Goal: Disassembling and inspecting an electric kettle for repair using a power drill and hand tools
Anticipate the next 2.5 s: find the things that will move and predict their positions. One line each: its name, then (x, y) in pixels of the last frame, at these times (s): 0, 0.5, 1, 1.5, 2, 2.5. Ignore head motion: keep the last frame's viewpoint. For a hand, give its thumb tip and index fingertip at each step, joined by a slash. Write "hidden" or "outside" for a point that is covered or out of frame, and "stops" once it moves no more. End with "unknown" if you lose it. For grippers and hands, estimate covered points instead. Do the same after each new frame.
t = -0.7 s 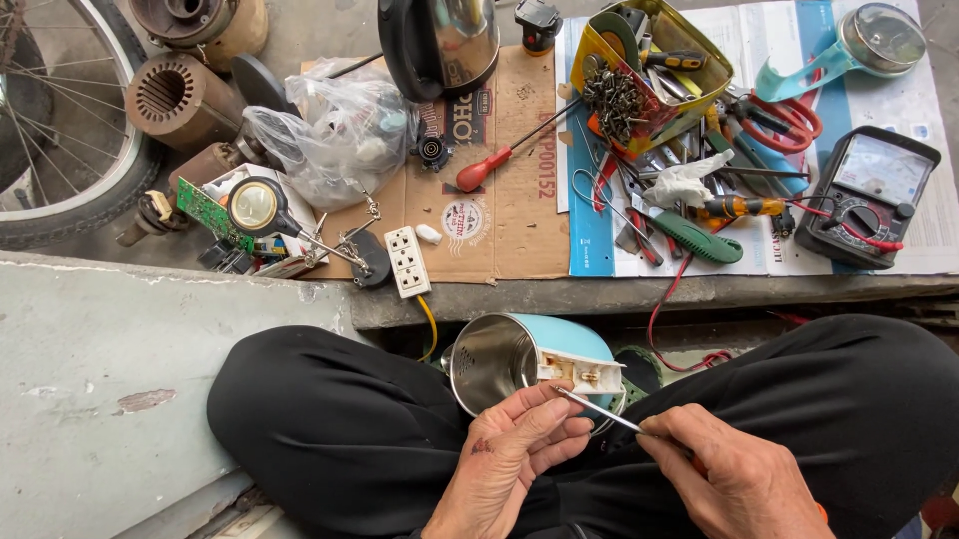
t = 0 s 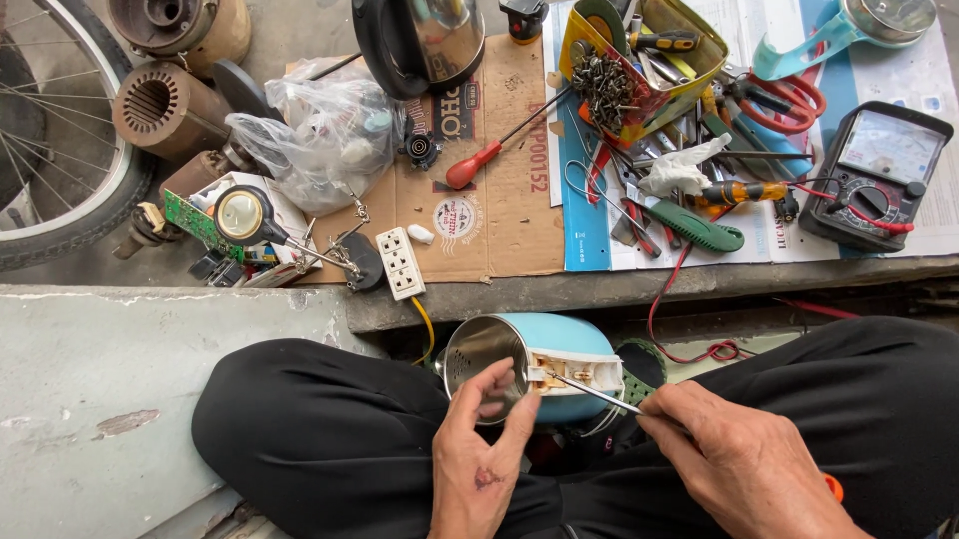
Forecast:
screwdriver with orange and black handle: (682, 428) (678, 406) (672, 384) (578, 232) (574, 220) (590, 217)
left hand: (533, 399)/(512, 363) (545, 382)/(528, 351) (538, 378)/(526, 350) (544, 389)/(528, 350) (555, 416)/(536, 358) (540, 405)/(538, 353)
right hand: (646, 430)/(651, 428) (636, 408)/(656, 411) (634, 383)/(647, 391) (559, 228)/(565, 234) (559, 211)/(568, 221) (663, 173)/(690, 154)

